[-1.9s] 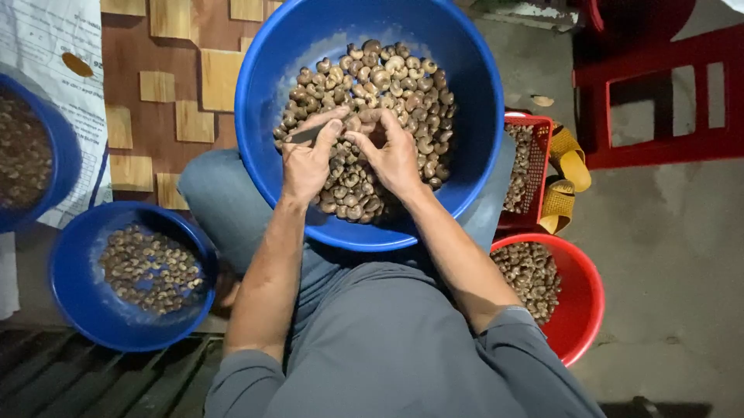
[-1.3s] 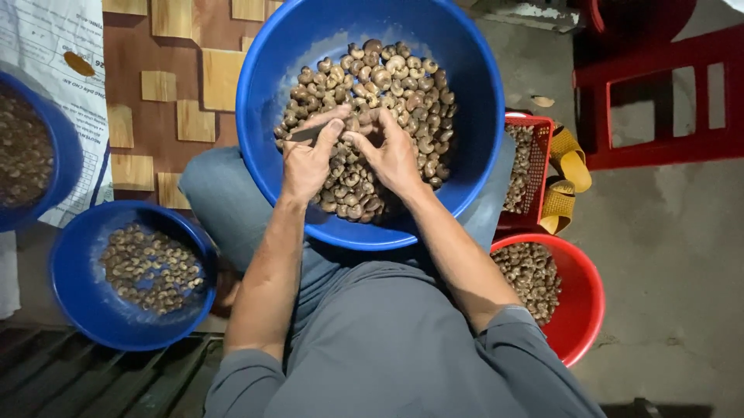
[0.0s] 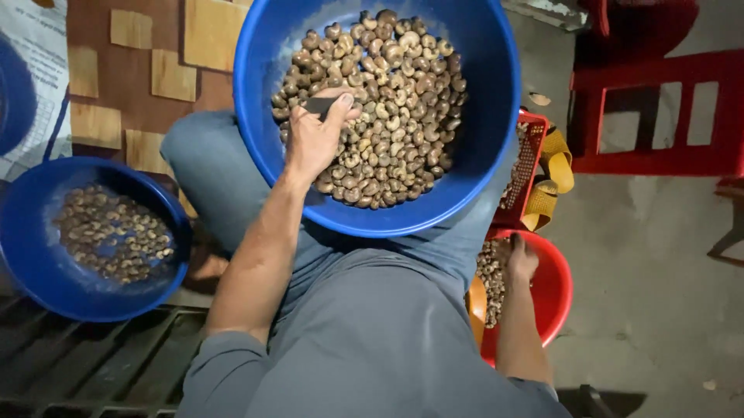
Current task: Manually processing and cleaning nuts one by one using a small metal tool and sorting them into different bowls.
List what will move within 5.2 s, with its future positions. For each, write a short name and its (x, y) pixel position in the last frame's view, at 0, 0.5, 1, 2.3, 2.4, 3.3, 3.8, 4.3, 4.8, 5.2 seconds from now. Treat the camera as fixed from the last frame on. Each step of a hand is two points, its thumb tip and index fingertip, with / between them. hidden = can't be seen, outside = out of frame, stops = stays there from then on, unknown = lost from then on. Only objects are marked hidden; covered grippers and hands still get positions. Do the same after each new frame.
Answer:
brown cashew nut: hidden hidden (421, 103) (370, 107) (369, 106) (370, 103) (369, 103) (373, 106) (378, 108) (547, 155)
left hand: (345, 98)/(352, 91) (347, 100)/(354, 91) (344, 95)/(349, 85) (360, 106)/(368, 95) (359, 102)/(368, 93) (355, 102)/(366, 91) (353, 97)/(362, 88) (365, 104)/(371, 95) (361, 110)/(372, 99) (352, 99)/(357, 93)
right hand: (518, 233)/(516, 237) (543, 182)/(546, 170) (426, 120)/(419, 110) (377, 109)/(377, 84) (378, 108)/(378, 83) (377, 111)/(381, 84) (375, 111)/(380, 85) (372, 108)/(383, 77) (374, 119)/(384, 77) (534, 159)/(553, 143)

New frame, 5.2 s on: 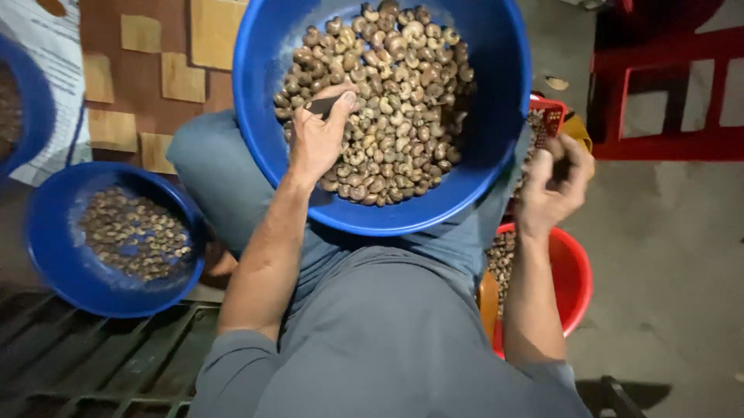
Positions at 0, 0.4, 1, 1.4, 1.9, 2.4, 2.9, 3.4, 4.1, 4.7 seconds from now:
small metal knife: (324, 106) (328, 109) (334, 102) (333, 111) (331, 106) (335, 111) (339, 112) (335, 109) (334, 113) (328, 109)
brown cashew nut: hidden hidden (430, 96) (384, 99) (379, 102) (382, 110) (385, 109) (380, 108) (389, 98) (561, 185)
left hand: (349, 97)/(355, 90) (352, 102)/(359, 94) (355, 99)/(357, 87) (367, 106)/(374, 96) (364, 104)/(373, 96) (369, 110)/(376, 102) (372, 112)/(379, 103) (371, 108)/(380, 98) (370, 106)/(378, 94) (355, 102)/(361, 95)
right hand: (541, 153)/(561, 136) (519, 233)/(530, 230) (436, 119)/(429, 104) (392, 112)/(389, 93) (379, 114)/(385, 85) (369, 121)/(392, 94) (377, 118)/(397, 96) (381, 115)/(387, 94) (389, 107)/(388, 93) (551, 178)/(545, 184)

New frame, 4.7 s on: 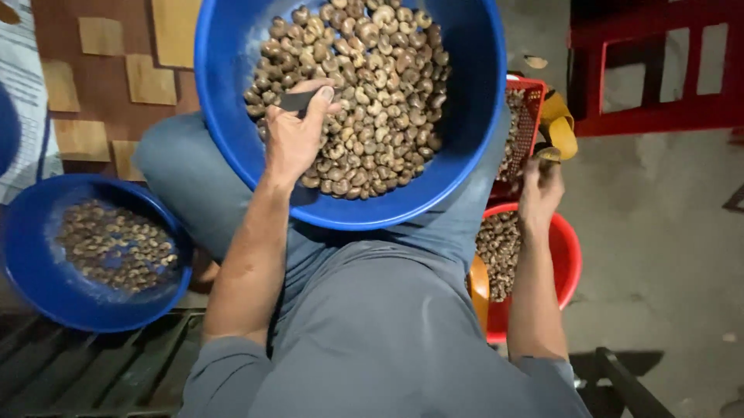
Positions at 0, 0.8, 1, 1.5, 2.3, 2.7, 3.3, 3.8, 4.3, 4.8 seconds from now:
small metal knife: (299, 101) (316, 108) (318, 112) (314, 104) (293, 102) (297, 103) (298, 103) (302, 105) (300, 107) (301, 101)
brown cashew nut: hidden hidden hidden (404, 76) (347, 89) (351, 90) (353, 94) (351, 98) (355, 89) (523, 132)
left hand: (326, 92)/(332, 84) (333, 105)/(334, 91) (332, 108)/(338, 102) (338, 102)/(341, 94) (329, 90)/(339, 79) (332, 91)/(341, 78) (336, 95)/(343, 86) (339, 95)/(347, 84) (341, 96)/(349, 83) (331, 90)/(337, 82)
right hand: (535, 157)/(530, 164) (450, 78)/(452, 57) (411, 79)/(414, 66) (403, 96)/(409, 83) (351, 98)/(361, 77) (353, 100)/(358, 77) (344, 106)/(359, 87) (350, 106)/(359, 89) (359, 97)/(352, 90) (524, 133)/(526, 122)

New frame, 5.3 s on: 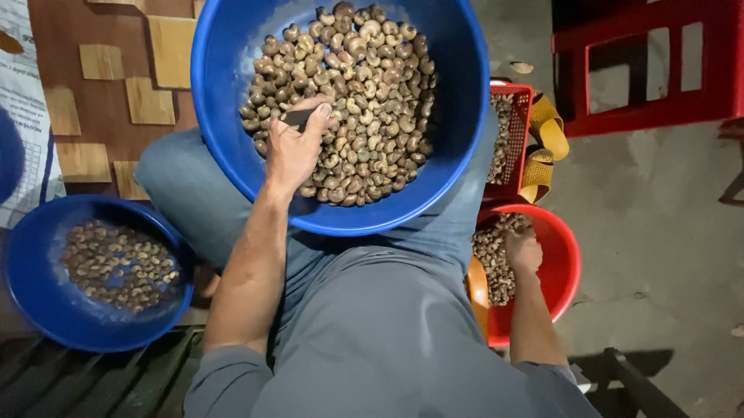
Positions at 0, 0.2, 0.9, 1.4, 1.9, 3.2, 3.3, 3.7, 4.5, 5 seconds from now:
brown cashew nut: hidden hidden (392, 85) (345, 111) (347, 113) (341, 113) (341, 113) (340, 109) (348, 106) (387, 102)
right hand: (509, 235)/(523, 237) (521, 174)/(524, 163) (392, 105)/(393, 92) (345, 122)/(339, 89) (348, 123)/(341, 88) (347, 121)/(344, 106) (347, 121)/(342, 104) (347, 116)/(339, 93) (357, 112)/(342, 89) (385, 109)/(384, 88)

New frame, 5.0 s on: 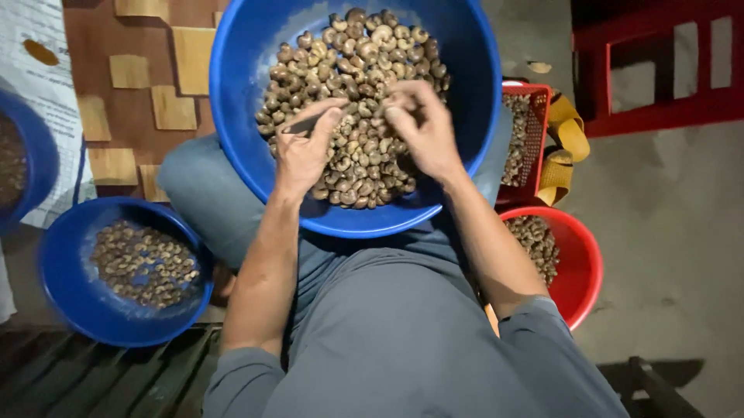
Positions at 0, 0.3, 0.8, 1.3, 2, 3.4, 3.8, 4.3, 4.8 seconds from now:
brown cashew nut: (392, 102) (551, 146) hidden hidden hidden hidden hidden hidden hidden
brown cashew nut: hidden hidden hidden (408, 95) (353, 114) (358, 116) (362, 116) (361, 109) (425, 114)
right hand: (390, 109)/(389, 88) (544, 144)/(545, 140) (539, 196)/(554, 191) (422, 128)/(406, 102) (360, 123)/(354, 105) (356, 132)/(355, 98) (355, 128)/(359, 104) (365, 118)/(359, 107) (426, 110)/(432, 99)

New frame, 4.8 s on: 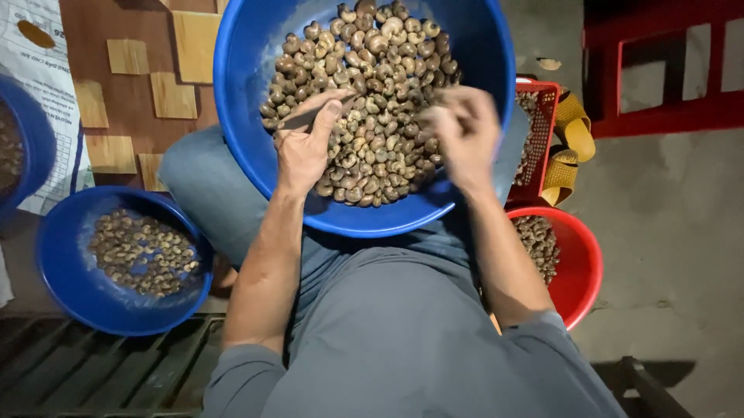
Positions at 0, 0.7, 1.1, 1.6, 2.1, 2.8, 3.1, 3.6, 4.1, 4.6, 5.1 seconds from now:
small metal knife: (302, 120) (329, 122) (327, 121) (324, 123) (306, 119) (303, 124) (296, 122) (300, 120) (301, 118) (304, 121) (304, 123)
brown cashew nut: (432, 111) (537, 222) hidden hidden hidden hidden hidden hidden hidden hidden hidden
brown cashew nut: hidden hidden hidden (366, 94) (359, 99) (360, 100) (360, 102) (360, 104) (362, 102) (360, 105) (356, 107)
left hand: (338, 104)/(345, 94) (352, 118)/(354, 112) (342, 118)/(343, 103) (339, 115)/(339, 100) (340, 108)/(344, 87) (337, 112)/(344, 94) (334, 111)/(339, 91) (333, 107)/(346, 98) (330, 107)/(345, 96) (339, 109)/(347, 96) (340, 109)/(347, 97)
right hand: (434, 107)/(439, 96) (530, 221)/(546, 221) (450, 95)/(453, 74) (370, 108)/(369, 91) (362, 111)/(357, 74) (366, 117)/(355, 82) (366, 118)/(352, 83) (361, 119)/(356, 88) (368, 111)/(354, 88) (358, 114)/(356, 90) (361, 116)/(356, 102)

